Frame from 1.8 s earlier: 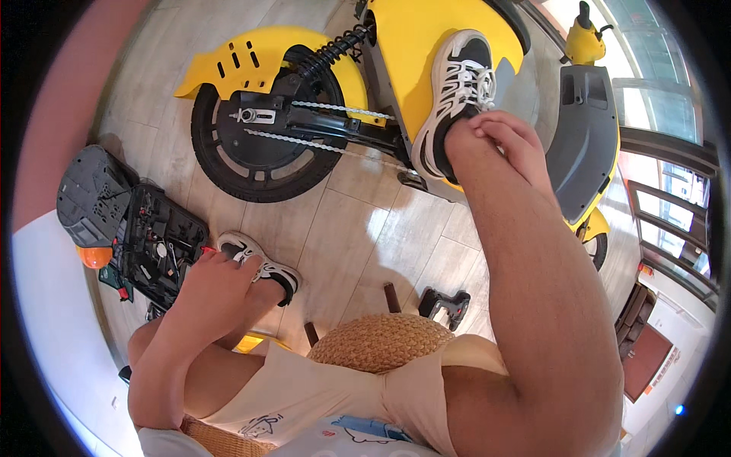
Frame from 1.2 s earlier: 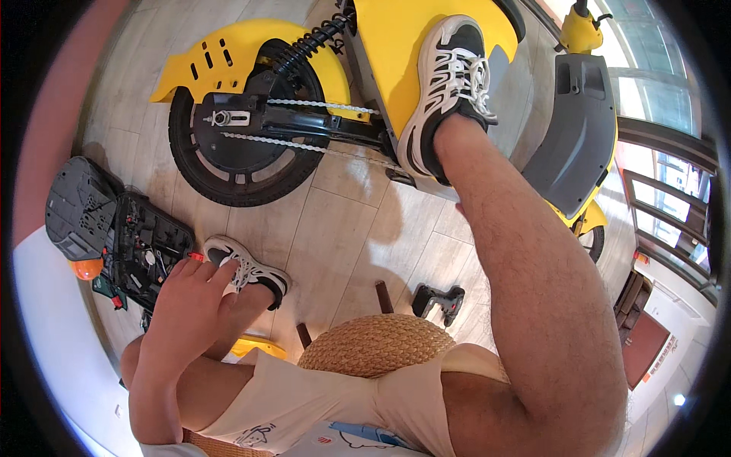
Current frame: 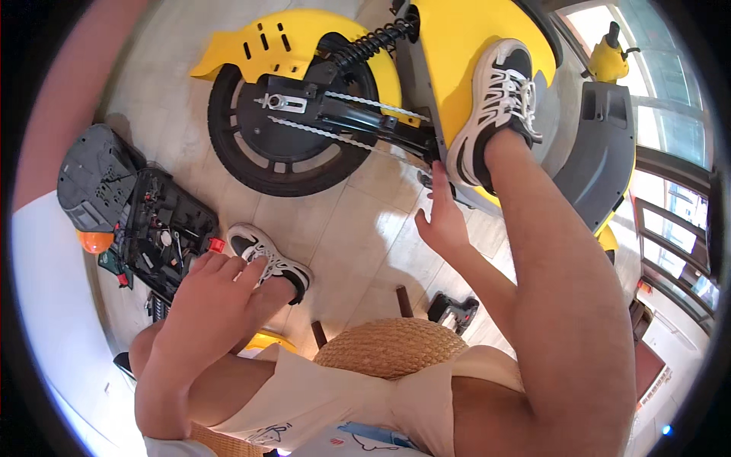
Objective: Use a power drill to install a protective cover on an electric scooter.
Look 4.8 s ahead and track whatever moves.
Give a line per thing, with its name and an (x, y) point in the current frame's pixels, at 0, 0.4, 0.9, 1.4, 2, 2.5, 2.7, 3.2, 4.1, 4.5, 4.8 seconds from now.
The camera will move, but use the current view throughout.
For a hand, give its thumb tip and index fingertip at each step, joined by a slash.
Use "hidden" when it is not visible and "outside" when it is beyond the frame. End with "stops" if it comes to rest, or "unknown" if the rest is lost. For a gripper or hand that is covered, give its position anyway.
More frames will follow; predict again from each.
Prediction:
left hand: (254, 301)/(261, 263) (240, 306)/(254, 275) (168, 298)/(168, 298) (140, 339)/(130, 322) (131, 315)/(101, 304) (213, 390)/(158, 389) (234, 395)/(168, 397) (233, 407)/(169, 406) (207, 374)/(153, 363) (227, 397)/(165, 390) (219, 419)/(170, 416)
right hand: (423, 212)/(439, 164) (421, 248)/(424, 216) (436, 260)/(435, 248) (446, 282)/(450, 285) (433, 289)/(427, 293) (450, 266)/(440, 263) (459, 250)/(448, 248) (490, 250)/(477, 244) unknown

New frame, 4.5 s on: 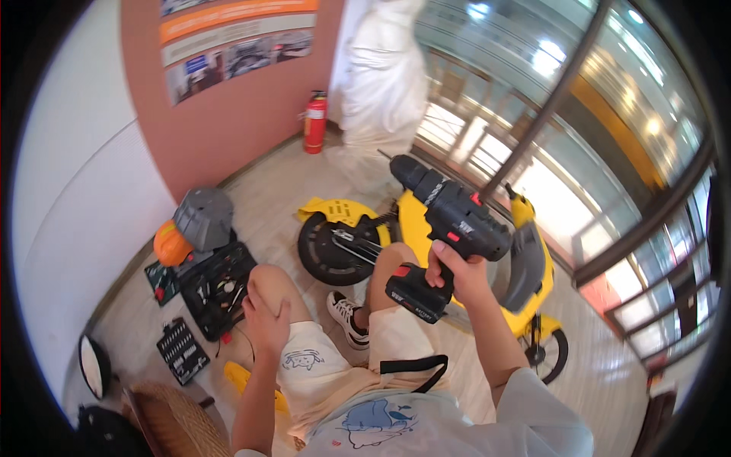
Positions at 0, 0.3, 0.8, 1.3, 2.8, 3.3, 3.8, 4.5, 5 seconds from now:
black cordless power drill: (453, 232) (312, 219) (302, 236) (305, 231) (333, 224) (332, 226) (326, 226) (317, 202) (339, 209)
small black screw: hidden hidden hidden hidden hidden hidden hidden (247, 204) (272, 205)
left hand: (285, 302)/(248, 282) (266, 314)/(227, 299) (239, 321)/(208, 309) (292, 291)/(259, 275) (253, 307)/(254, 302) (252, 307)/(258, 304) (253, 309)/(250, 307) (244, 203)/(251, 205) (266, 205)/(271, 203)
right hand: (433, 241)/(433, 242) (317, 241)/(319, 240) (302, 259)/(308, 257) (313, 241)/(321, 238) (328, 221)/(327, 232) (325, 225)/(323, 237) (323, 224)/(318, 234) (319, 233)/(309, 235) (324, 235)/(317, 233)

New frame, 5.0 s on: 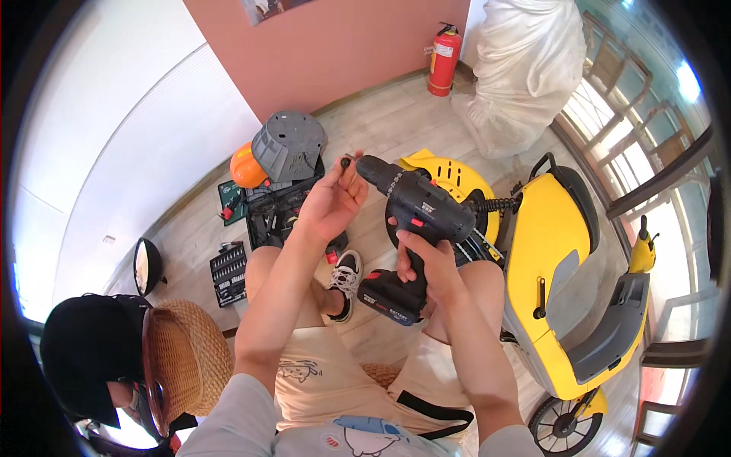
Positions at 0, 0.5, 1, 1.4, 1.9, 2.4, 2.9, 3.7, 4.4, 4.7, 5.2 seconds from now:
black cordless power drill: (423, 223) (414, 221) (416, 220) (414, 220) (418, 226) (417, 237) (415, 233) (516, 258) (498, 222) (501, 216) (507, 211)
small black screw: (345, 162) (335, 151) (336, 150) (338, 151) (344, 152) (349, 160) (353, 157) (429, 158) hidden hidden hidden
left hand: (336, 160)/(344, 158) (326, 149)/(335, 147) (325, 146)/(339, 144) (326, 146)/(343, 143) (333, 147)/(349, 146) (340, 153)/(355, 154) (346, 153)/(360, 152) (377, 153)/(394, 159) (359, 151)/(368, 152) (360, 144)/(369, 145) (423, 231)/(424, 224)
right hand: (400, 234)/(394, 224) (394, 235)/(389, 223) (398, 231)/(391, 220) (396, 234)/(389, 221) (394, 245)/(394, 227) (398, 252)/(398, 238) (394, 247)/(391, 237) (491, 278)/(491, 259) (486, 231)/(485, 230) (490, 223)/(490, 223) (498, 216)/(498, 219)

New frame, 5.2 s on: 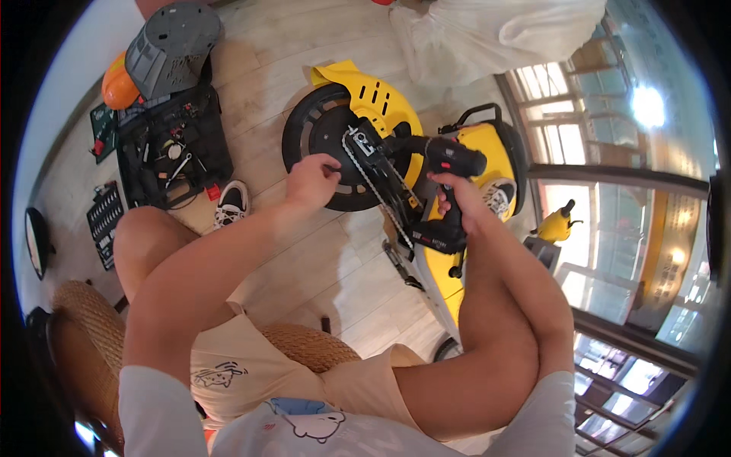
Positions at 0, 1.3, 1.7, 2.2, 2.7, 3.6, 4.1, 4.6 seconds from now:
black cordless power drill: (449, 171) (440, 155) (435, 153) (435, 141) (433, 124) (430, 125) (429, 121) (425, 117)
left hand: (333, 171)/(335, 162) (379, 133)/(381, 125) (381, 135)/(382, 124) (379, 134)/(384, 123) (377, 135)/(385, 127) (366, 121)/(381, 110) (367, 122)/(382, 111) (379, 131)/(389, 122)
right hand: (437, 175)/(434, 177) (425, 163)/(426, 166) (420, 161)/(424, 167) (424, 152)/(425, 156) (428, 140)/(432, 143) (428, 146)/(434, 147) (425, 145)/(428, 143) (422, 141)/(426, 140)

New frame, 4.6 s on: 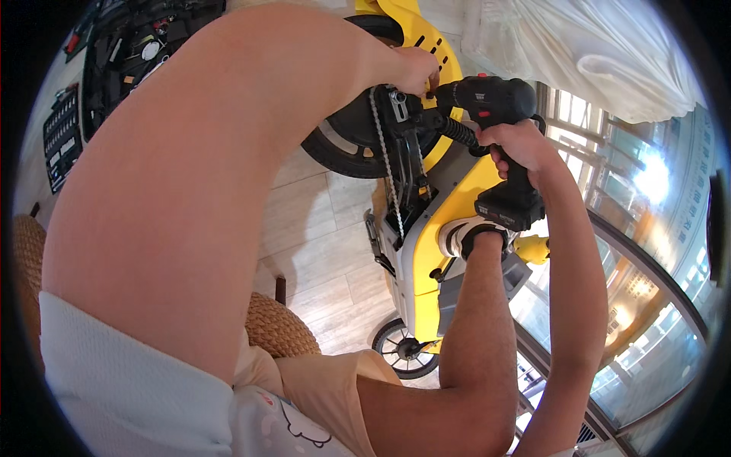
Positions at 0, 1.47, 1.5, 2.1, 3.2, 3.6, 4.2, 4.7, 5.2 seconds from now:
black cordless power drill: (497, 114) (492, 118) (493, 118) (492, 131) (498, 128) (517, 134) (534, 155) (523, 210) (526, 246)
left hand: (418, 95)/(432, 88) (414, 87)/(432, 82) (415, 86)/(432, 83) (418, 78)/(436, 75) (425, 98)/(433, 89) (436, 89)/(438, 84) (407, 25)/(408, 16) (146, 100)/(147, 96) (177, 94)/(182, 87)
right hand: (481, 139)/(483, 139) (486, 141)/(485, 128) (486, 142)/(486, 131) (476, 155)/(478, 149) (482, 151)/(487, 143) (501, 147)/(501, 137) (527, 159)/(516, 142) (524, 217)/(515, 210) (533, 252)/(524, 246)

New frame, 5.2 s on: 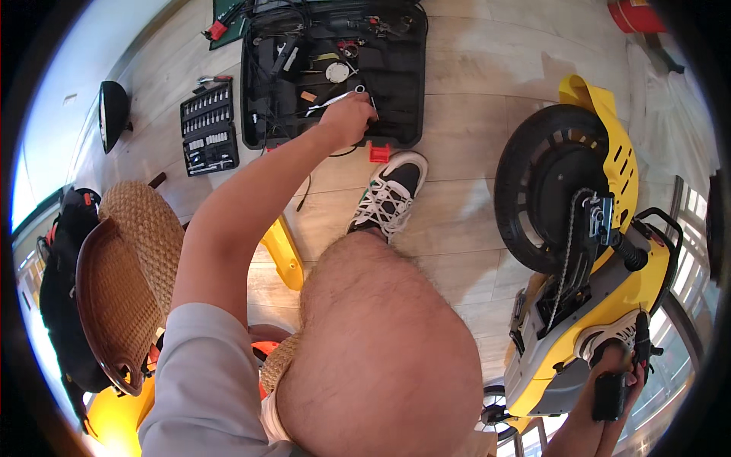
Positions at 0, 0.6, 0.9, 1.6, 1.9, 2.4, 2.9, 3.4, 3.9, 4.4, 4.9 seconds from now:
black cordless power drill: (634, 360) (628, 362) (640, 346) (637, 367) (638, 368) (640, 363) (639, 363) (640, 361) (640, 358) (637, 348) (650, 325)
small black screw: hidden hidden hidden (648, 306) (650, 310) (656, 298) (652, 301) (655, 300) (645, 290) (629, 274) (627, 245)
left hand: (366, 130)/(372, 123) (368, 126)/(374, 122) (461, 114)/(466, 100) (643, 303)/(661, 300) (645, 308)/(663, 303) (652, 297)/(671, 289) (646, 298)/(666, 293) (651, 297)/(669, 289) (641, 287)/(659, 281) (624, 271)/(641, 268) (625, 239)/(639, 240)
right hand: (637, 367)/(633, 359) (638, 359)/(633, 363) (636, 350)/(634, 335) (616, 385)/(626, 366) (619, 384)/(623, 373) (621, 380)/(628, 365) (621, 380)/(627, 368) (621, 377)/(630, 361) (625, 374)/(630, 360) (623, 363)/(627, 346) (634, 336)/(641, 322)

